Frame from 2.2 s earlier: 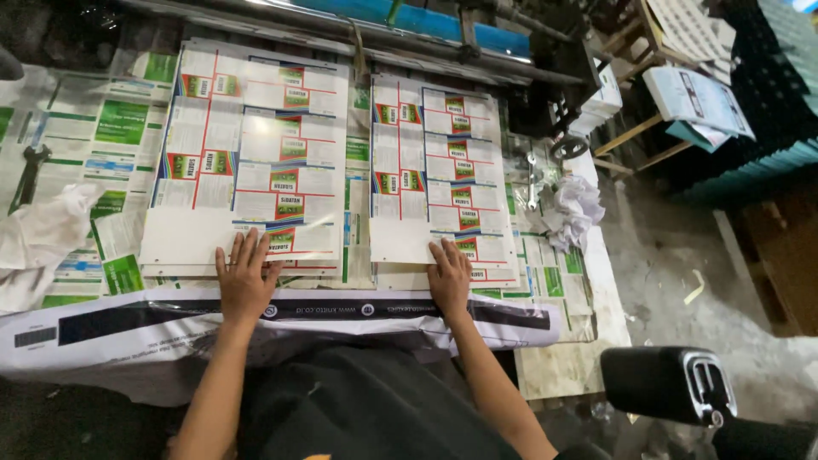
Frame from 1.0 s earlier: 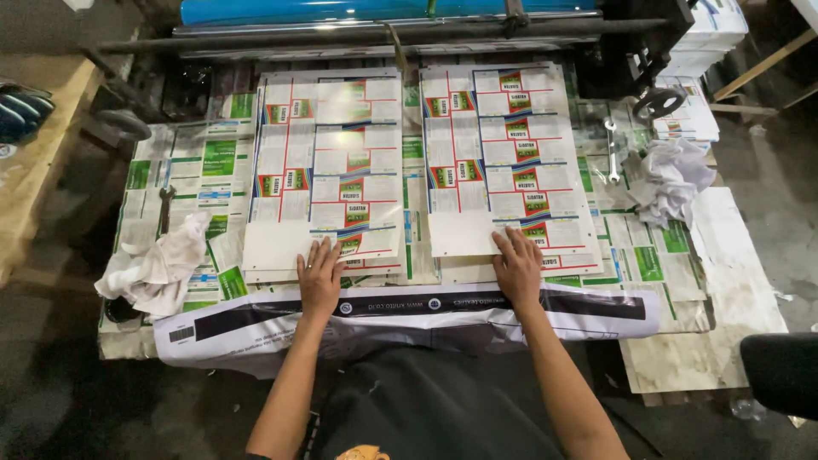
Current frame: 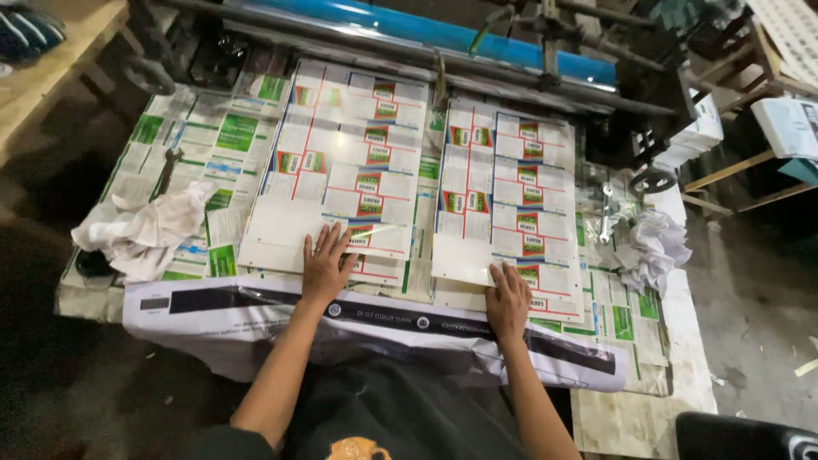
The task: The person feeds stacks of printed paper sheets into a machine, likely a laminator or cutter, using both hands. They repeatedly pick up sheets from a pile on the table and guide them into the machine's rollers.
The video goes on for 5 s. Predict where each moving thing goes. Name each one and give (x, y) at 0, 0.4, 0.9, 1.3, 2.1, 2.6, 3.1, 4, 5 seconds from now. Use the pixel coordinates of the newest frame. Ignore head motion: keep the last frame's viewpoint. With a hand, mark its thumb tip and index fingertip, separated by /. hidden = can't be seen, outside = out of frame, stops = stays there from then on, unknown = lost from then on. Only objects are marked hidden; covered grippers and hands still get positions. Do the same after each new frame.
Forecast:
printed label sheet: (343, 157) (343, 159) (345, 160) (336, 176) (330, 174) (342, 171) (355, 149) (356, 87) hidden
printed label sheet: (505, 192) (503, 193) (498, 193) (498, 200) (492, 194) (497, 196) (503, 195) (495, 177) (504, 162)
printed label sheet: hidden hidden hidden hidden hidden hidden (321, 259) (335, 192) (339, 177)
left hand: (357, 254)/(349, 229) (352, 259)/(344, 235) (350, 259)/(344, 235) (353, 263)/(346, 239) (351, 261)/(342, 239) (355, 267)/(345, 240) (360, 239)/(357, 219) (354, 286)/(349, 239) (344, 258)/(336, 255)
right hand: (493, 285)/(495, 264) (493, 282)/(491, 262) (488, 289)/(487, 270) (491, 291)/(491, 274) (489, 289)/(486, 272) (488, 288)/(488, 270) (496, 288)/(495, 270) (470, 289)/(482, 261) (472, 260)/(487, 232)

